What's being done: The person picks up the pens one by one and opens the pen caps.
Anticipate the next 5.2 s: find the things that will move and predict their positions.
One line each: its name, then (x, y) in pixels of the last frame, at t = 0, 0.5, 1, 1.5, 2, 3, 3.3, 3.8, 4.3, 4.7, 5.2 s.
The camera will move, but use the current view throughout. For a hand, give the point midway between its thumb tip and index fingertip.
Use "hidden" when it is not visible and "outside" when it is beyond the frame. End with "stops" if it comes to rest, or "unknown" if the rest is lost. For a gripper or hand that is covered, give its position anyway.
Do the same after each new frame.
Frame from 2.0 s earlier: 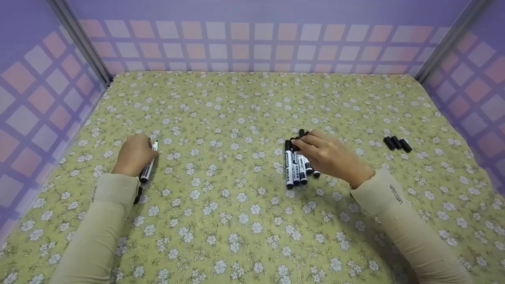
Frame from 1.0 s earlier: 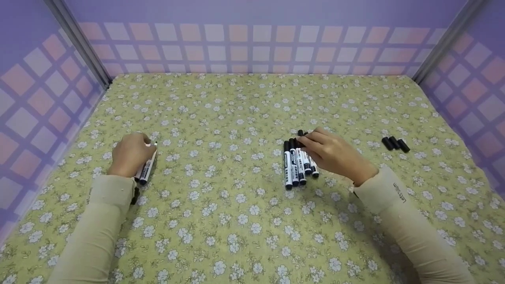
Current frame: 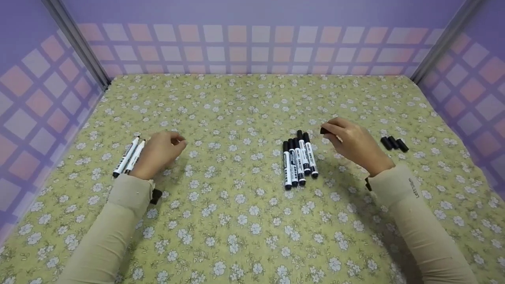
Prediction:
black pen cap: (325, 130) (337, 126) (355, 125) (367, 129) (374, 134) (381, 140) (381, 142) (382, 145) stops
left hand: (185, 139) (213, 141) (238, 145) (257, 146) (271, 148) (283, 150) (284, 151) (283, 149) (285, 154) stops
right hand: (319, 129) (334, 125) (350, 125) (361, 130) (369, 134) (374, 141) (375, 142) (376, 137) (375, 135) stops

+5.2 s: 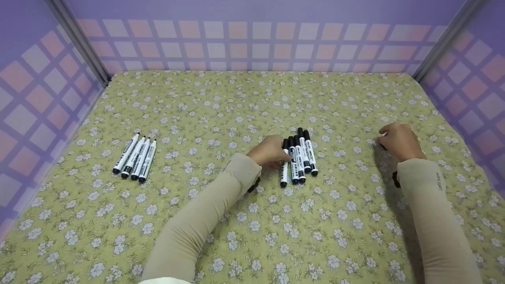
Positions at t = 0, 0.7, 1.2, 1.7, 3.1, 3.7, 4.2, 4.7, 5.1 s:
white marker pen: (285, 167) (282, 166) (279, 166) (271, 156) (266, 138) (272, 142) (272, 143) (273, 146) (274, 147)
left hand: (284, 154) (278, 153) (280, 151) (276, 141) (272, 136) (276, 138) (274, 140) (273, 144) (275, 145)
right hand: (372, 133) (372, 133) (367, 131) (360, 130) (305, 125) (283, 137) (276, 143) stops

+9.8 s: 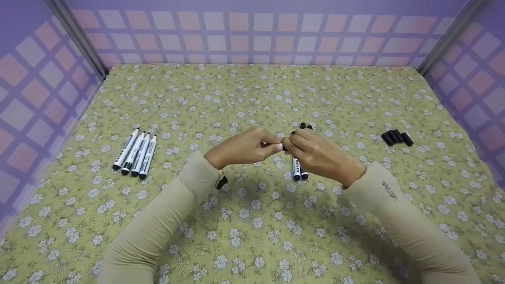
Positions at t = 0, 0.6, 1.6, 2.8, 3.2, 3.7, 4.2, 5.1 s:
white marker pen: (278, 146) (280, 147) (280, 152) hidden (260, 145) (260, 140) (244, 130) (190, 118)

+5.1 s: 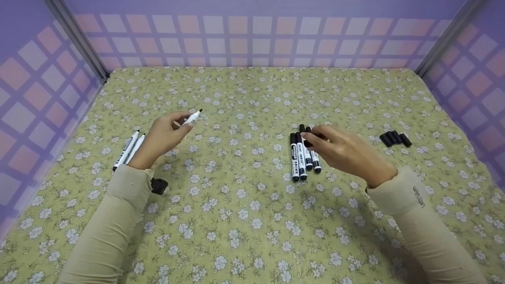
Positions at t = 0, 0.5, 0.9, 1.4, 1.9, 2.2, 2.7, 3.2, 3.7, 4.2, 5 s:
white marker pen: (189, 121) (164, 138) (156, 144) (154, 149) (154, 152) stops
black pen cap: (310, 141) (308, 144) (307, 147) (307, 147) (307, 148) (309, 148) (309, 149) (312, 146) (328, 133) (348, 123) (372, 129)
left hand: (191, 116) (170, 125) (162, 131) (158, 135) (159, 139) (161, 144) (159, 146) (159, 143) (174, 133) (208, 132) (261, 133)
right hand: (304, 138) (304, 141) (303, 143) (305, 144) (305, 145) (306, 144) (306, 145) (308, 144) (322, 133) (344, 123) (365, 128)

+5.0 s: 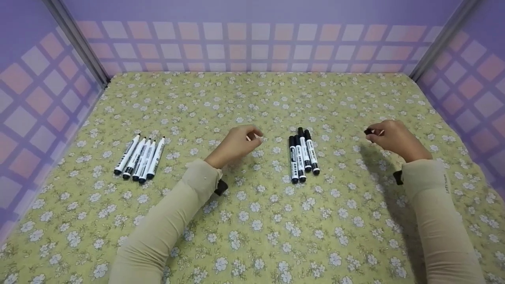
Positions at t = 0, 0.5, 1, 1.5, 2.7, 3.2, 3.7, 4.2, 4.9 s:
black pen cap: (368, 132) (373, 134) (377, 138) (377, 140) hidden hidden hidden (380, 144) (380, 144)
white marker pen with black cap: (294, 159) (294, 159) (294, 159) (294, 159) (290, 159) (290, 157) (283, 151) (287, 134) (285, 140)
left hand: (260, 135) (277, 137) (288, 140) (293, 144) (288, 147) (283, 147) (277, 142) (284, 132) (285, 137)
right hand: (362, 131) (368, 134) (373, 140) (374, 141) (368, 136) (362, 134) (348, 128) (321, 126) (287, 140)

